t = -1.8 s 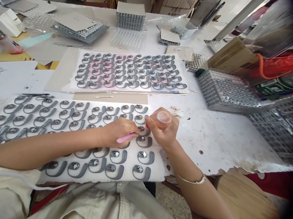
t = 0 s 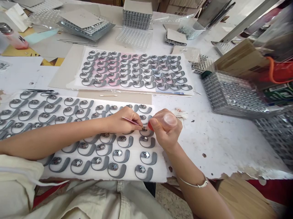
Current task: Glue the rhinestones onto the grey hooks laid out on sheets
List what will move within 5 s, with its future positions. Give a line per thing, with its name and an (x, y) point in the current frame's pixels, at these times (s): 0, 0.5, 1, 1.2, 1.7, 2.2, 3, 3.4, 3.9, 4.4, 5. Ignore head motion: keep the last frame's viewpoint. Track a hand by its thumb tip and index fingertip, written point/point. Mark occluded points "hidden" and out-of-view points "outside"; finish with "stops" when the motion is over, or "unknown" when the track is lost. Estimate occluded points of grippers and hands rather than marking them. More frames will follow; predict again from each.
red glue squeeze bottle: (165, 122) (192, 114) (202, 112) (205, 114) (179, 135) (168, 132) (166, 132) (172, 137) stops
pink rhinestone picker pen: (132, 122) (131, 117) (128, 149) (130, 157) (132, 166) stops
left hand: (141, 130)/(142, 131) (142, 128)/(142, 128) (140, 146)/(144, 144) (140, 151)/(146, 150) (140, 152)/(142, 150) (138, 154)/(138, 153) stops
right hand: (151, 117)/(152, 127) (204, 101)/(187, 112) (216, 100)/(194, 107) (209, 104)/(196, 110) (166, 128)/(165, 137) (154, 127)/(154, 138) (152, 126)/(153, 136) (161, 130)/(160, 139) (157, 129)/(156, 138) stops

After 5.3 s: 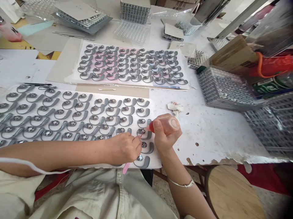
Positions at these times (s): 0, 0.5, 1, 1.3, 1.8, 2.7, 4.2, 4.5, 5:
red glue squeeze bottle: (167, 125) (168, 127) (168, 128) (168, 128) (168, 129) (167, 130) (195, 142) (185, 141) (205, 182)
pink rhinestone picker pen: (131, 156) (131, 151) (130, 134) (130, 130) (129, 127) (130, 125) (88, 143) (76, 151) (68, 157)
left hand: (136, 144)/(138, 142) (136, 141)/(136, 143) (136, 135)/(140, 139) (137, 133)/(140, 137) (139, 133)/(139, 135) (138, 132)/(139, 133) (108, 132)/(111, 128) (93, 135)/(95, 133) (88, 138)/(85, 136)
right hand: (154, 120)/(152, 128) (155, 121)/(154, 130) (155, 123)/(155, 132) (155, 123)/(155, 133) (155, 124)/(155, 133) (154, 124)/(153, 131) (206, 133)/(189, 138) (197, 135)/(182, 140) (228, 177)/(196, 171)

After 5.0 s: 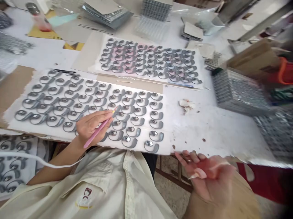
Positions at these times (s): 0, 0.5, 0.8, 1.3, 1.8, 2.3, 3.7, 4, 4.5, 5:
red glue squeeze bottle: (211, 168) (192, 171) (195, 173) (196, 172) (196, 172) (200, 169) (179, 112) (174, 113) (170, 114) (169, 114)
pink rhinestone picker pen: (98, 131) (98, 139) (100, 137) (99, 135) (100, 136) (102, 144) (141, 144) (142, 147) stops
left hand: (111, 119)/(113, 115) (113, 127)/(115, 123) (114, 124)/(117, 123) (113, 125)/(115, 121) (114, 124)/(117, 122) (118, 130)/(121, 130) (147, 135)/(150, 133) stops
right hand: (234, 165)/(203, 160) (213, 169)/(186, 163) (218, 172)/(189, 165) (219, 171)/(193, 165) (221, 171)/(192, 164) (222, 167)/(194, 161) (178, 105)/(172, 111) (165, 109)/(162, 118) (158, 111)/(159, 118) (159, 110)/(158, 118)

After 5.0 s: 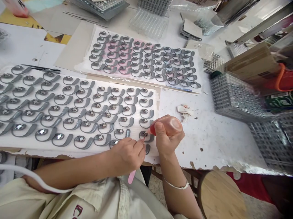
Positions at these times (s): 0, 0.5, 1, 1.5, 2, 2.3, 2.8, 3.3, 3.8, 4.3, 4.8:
red glue squeeze bottle: (168, 127) (168, 127) (172, 130) (171, 128) (171, 129) (172, 129) (173, 130) (174, 131) stops
pink rhinestone picker pen: (136, 164) (135, 163) (135, 163) (135, 163) (135, 162) (135, 162) (135, 162) (135, 161) (134, 161) (134, 160) (131, 156)
left hand: (142, 147)/(143, 146) (141, 147)/(142, 146) (140, 148)/(142, 145) (140, 149)/(142, 146) (141, 149)/(142, 145) (140, 149)/(142, 146) (141, 148)/(144, 146) (142, 149)/(145, 146) (142, 148)/(144, 146) (141, 149)/(144, 146) (136, 143)/(140, 144)
right hand: (156, 122)/(155, 130) (157, 122)/(155, 130) (163, 123)/(158, 131) (160, 122)/(157, 130) (160, 123)/(157, 131) (161, 123)/(158, 132) (161, 123)/(159, 132) (159, 124)/(160, 134) (159, 125)/(159, 134) stops

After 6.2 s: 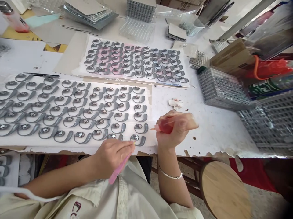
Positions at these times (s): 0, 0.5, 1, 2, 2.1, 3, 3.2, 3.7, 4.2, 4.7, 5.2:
red glue squeeze bottle: (161, 124) (159, 128) (152, 127) (153, 126) (153, 126) (154, 128) (154, 127) (155, 128) (156, 129) (156, 130) (155, 131)
pink rhinestone picker pen: (120, 165) (124, 164) (125, 165) (126, 166) (125, 166) (126, 166) (126, 166) (125, 165) (123, 163) (121, 157) (119, 151)

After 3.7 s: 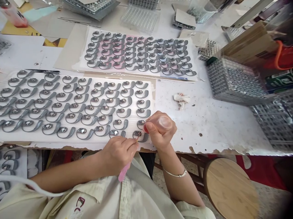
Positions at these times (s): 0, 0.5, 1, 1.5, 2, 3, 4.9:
red glue squeeze bottle: (160, 124) (160, 125) (160, 126) (159, 128) (158, 127) (157, 126) (198, 117)
pink rhinestone picker pen: (128, 162) (125, 159) (123, 154) (122, 148) (121, 139) (121, 135) (117, 147)
left hand: (132, 149)/(138, 146) (131, 145)/(136, 146) (132, 142)/(137, 145) (132, 140)/(136, 142) (133, 138)/(136, 141) (132, 136)/(135, 139) (135, 141)/(137, 142)
right hand: (146, 122)/(149, 126) (146, 123)/(149, 130) (145, 125)/(148, 130) (144, 127)/(147, 130) (144, 126)/(146, 130) (144, 126)/(145, 130) (214, 111)/(200, 112)

